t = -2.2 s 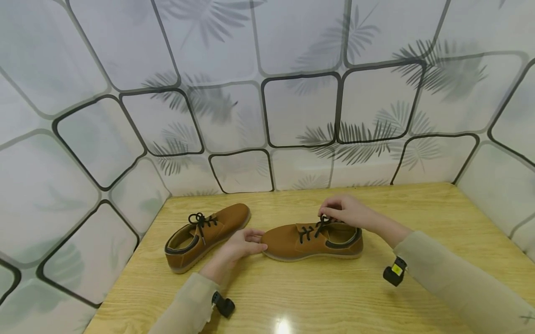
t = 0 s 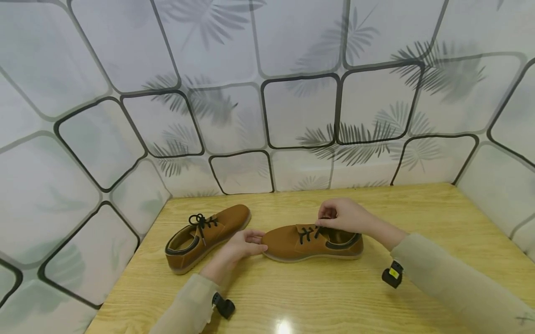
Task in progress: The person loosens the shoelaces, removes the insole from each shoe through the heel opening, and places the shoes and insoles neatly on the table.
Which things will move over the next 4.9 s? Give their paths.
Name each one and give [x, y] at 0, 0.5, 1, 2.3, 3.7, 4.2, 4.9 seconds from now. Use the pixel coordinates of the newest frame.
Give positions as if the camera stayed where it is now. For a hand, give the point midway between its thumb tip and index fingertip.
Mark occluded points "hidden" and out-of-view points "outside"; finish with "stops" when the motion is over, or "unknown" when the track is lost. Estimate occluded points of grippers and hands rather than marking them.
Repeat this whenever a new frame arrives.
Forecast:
black shoelace: [316, 230] [319, 226] [322, 223] [321, 226] [319, 228] [323, 223] [325, 220]
right hand: [317, 222] [318, 218] [322, 209] [321, 217] [320, 220] [324, 212] [330, 201]

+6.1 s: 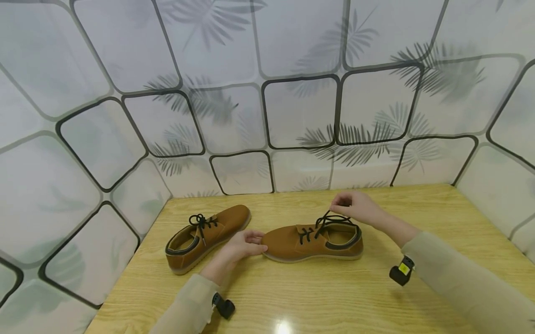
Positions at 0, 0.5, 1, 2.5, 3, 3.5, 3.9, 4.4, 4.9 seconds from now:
right hand: [330, 209] [335, 200] [340, 201] [338, 204] [336, 210] [336, 216] [333, 220] [333, 227] [333, 233]

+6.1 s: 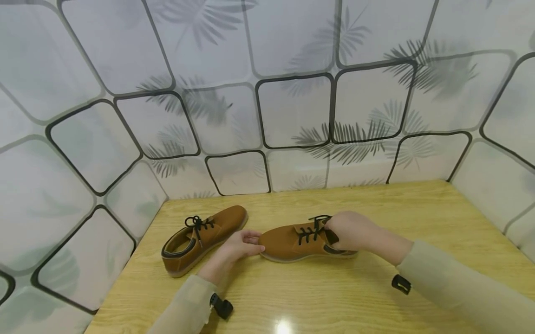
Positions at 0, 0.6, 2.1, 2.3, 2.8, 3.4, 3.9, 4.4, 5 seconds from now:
right hand: [332, 243] [330, 242] [326, 230] [325, 229] [322, 226] [320, 224] [322, 222] [327, 226] [329, 223]

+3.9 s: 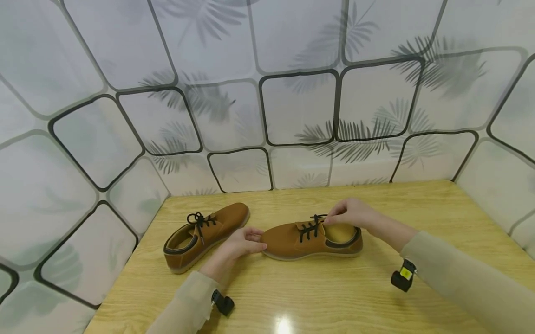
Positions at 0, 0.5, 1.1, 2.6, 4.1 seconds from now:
right hand: [325, 221] [330, 225] [332, 222] [335, 216] [336, 217]

